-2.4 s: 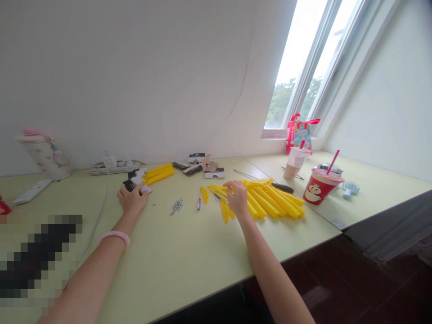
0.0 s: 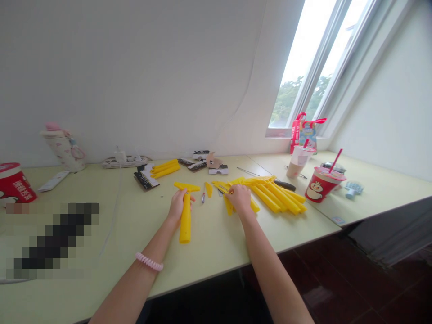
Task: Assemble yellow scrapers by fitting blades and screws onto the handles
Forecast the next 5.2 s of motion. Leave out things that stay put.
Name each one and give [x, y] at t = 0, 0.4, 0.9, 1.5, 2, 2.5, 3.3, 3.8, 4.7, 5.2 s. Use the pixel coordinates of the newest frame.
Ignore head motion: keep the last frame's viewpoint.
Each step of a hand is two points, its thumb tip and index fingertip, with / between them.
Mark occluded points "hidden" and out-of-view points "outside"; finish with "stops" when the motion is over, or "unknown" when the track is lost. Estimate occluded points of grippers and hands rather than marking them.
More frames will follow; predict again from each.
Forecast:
thin metal scraper blade: [223, 192] [228, 189] [224, 177] [225, 177] [226, 177] [226, 178] [229, 181] [224, 182] [220, 188] [215, 189]
left hand: [188, 189]/[189, 192] [187, 190]/[188, 192] [192, 192]/[193, 194] [193, 192]/[194, 194] [195, 192]/[195, 195] [196, 193]/[196, 195] [196, 194]/[198, 196] [198, 195]/[200, 197] [198, 196]/[199, 198] [200, 198]/[203, 199]
right hand: [230, 193]/[229, 193] [236, 186]/[234, 191] [227, 180]/[225, 184] [229, 181]/[231, 180] [224, 183]/[227, 184] [220, 185]/[222, 187] [218, 186]/[219, 186] [217, 188]/[220, 186] [220, 186]/[221, 183] [214, 190]/[213, 186]

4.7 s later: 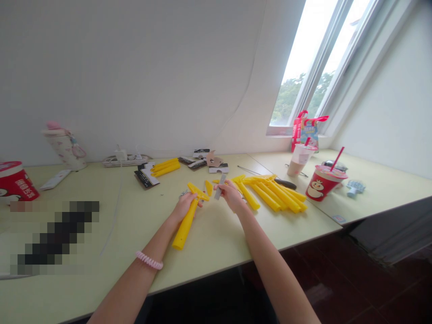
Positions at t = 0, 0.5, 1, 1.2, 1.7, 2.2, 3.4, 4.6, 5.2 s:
yellow T-shaped scraper handle: [189, 215] [189, 218] [190, 222] [189, 222] [186, 231] [188, 226] [185, 223] stops
thin metal scraper blade: [220, 186] [215, 188] [207, 193] [206, 192] [201, 198] [195, 193] [192, 192] [194, 194] hidden
small yellow clamp plate: [209, 187] [209, 187] [209, 187] [209, 187] [209, 187] [209, 187] [209, 185] [189, 190] [187, 192]
left hand: [197, 194]/[199, 196] [200, 196]/[203, 197] [203, 198]/[207, 198] [203, 197]/[207, 200] [195, 193]/[193, 200] [188, 190]/[188, 196] [182, 189]/[181, 195] stops
right hand: [220, 185]/[221, 182] [214, 188]/[213, 184] [207, 193]/[207, 199] [206, 194]/[210, 201] [201, 198]/[205, 204] [204, 197]/[205, 201] [211, 186]/[213, 186] [200, 188]/[201, 187] [193, 193]/[194, 195]

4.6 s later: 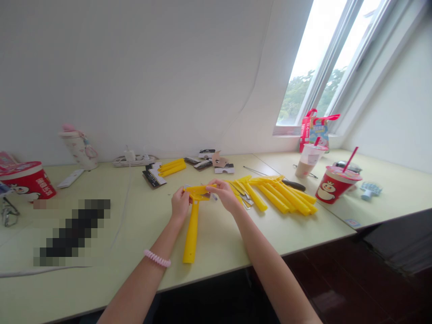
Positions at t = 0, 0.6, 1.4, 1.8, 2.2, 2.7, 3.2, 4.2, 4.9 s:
yellow T-shaped scraper handle: [193, 224] [192, 225] [194, 223] [196, 221] [195, 219] [191, 220] [190, 220] [186, 213] [187, 213]
small yellow clamp plate: [197, 190] [194, 192] [196, 191] [198, 192] [197, 191] [197, 190] [197, 190] [183, 187] [187, 186]
left hand: [189, 191]/[190, 195] [187, 191]/[188, 196] [187, 184]/[191, 192] [191, 184]/[195, 190] [202, 190]/[203, 193] [202, 191]/[203, 195] [201, 191]/[202, 195] [187, 189]/[185, 192] [190, 188]/[189, 193]
right hand: [207, 188]/[208, 187] [200, 193]/[201, 195] [202, 193]/[199, 190] [203, 193]/[200, 188] [204, 191]/[202, 188] [203, 192]/[201, 189] [203, 192]/[201, 190] [203, 196]/[199, 195] [196, 196]/[191, 199]

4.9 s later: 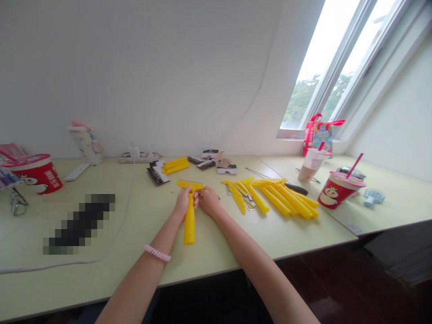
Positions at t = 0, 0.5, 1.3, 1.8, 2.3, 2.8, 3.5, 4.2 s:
small yellow clamp plate: [191, 184] [197, 185] [196, 186] [196, 187] [195, 187] [190, 187] [187, 185] [203, 194]
left hand: [194, 186]/[192, 191] [199, 185]/[197, 192] [199, 187]/[197, 191] [199, 187]/[196, 192] [199, 187]/[196, 191] [192, 188]/[190, 191] [191, 186]/[189, 189] [205, 196]/[205, 200]

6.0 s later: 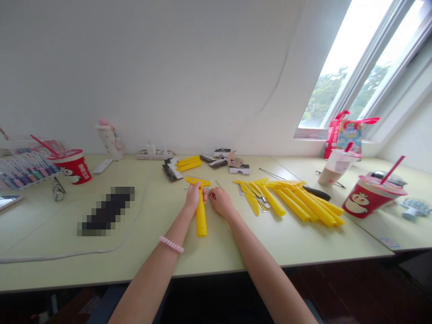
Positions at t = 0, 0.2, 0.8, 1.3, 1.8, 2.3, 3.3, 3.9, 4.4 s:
yellow T-shaped scraper handle: hidden [200, 208] [202, 210] [204, 213] [204, 212] [201, 208] [201, 208] [203, 212] [209, 208]
small yellow clamp plate: hidden [199, 182] [205, 185] [210, 187] [210, 187] [198, 182] [200, 182] [209, 187] [217, 185]
right hand: [212, 196]/[208, 198] [214, 197]/[210, 197] [224, 189]/[222, 189] [218, 190]/[217, 190] [217, 189]/[217, 187] [214, 191]/[209, 190] [211, 191]/[208, 193] [217, 186]/[216, 189] [224, 186]/[225, 188]

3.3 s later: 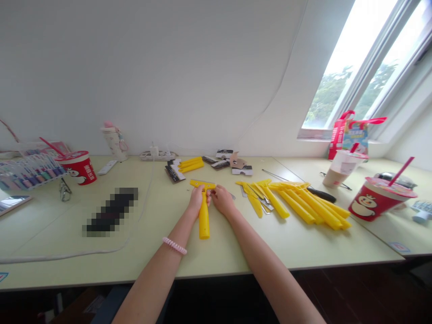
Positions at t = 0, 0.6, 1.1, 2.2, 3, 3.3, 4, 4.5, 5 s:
yellow T-shaped scraper handle: [204, 210] [206, 213] [212, 209] [215, 194] [220, 194] [214, 194] [211, 196] stops
small yellow clamp plate: [203, 184] [211, 188] [220, 186] [224, 184] hidden hidden hidden hidden hidden
left hand: [206, 185]/[205, 188] [213, 187]/[217, 191] [214, 188]/[210, 179] [215, 204]/[228, 187] [226, 189]/[221, 171] [220, 188]/[215, 170] [218, 192]/[217, 175] [221, 196]/[224, 180] [221, 196]/[223, 179]
right hand: [214, 193]/[211, 195] [219, 187]/[219, 190] [227, 187]/[227, 190] [231, 183]/[234, 188] [222, 198]/[219, 200] [219, 199]/[219, 202] [236, 184]/[234, 186] stops

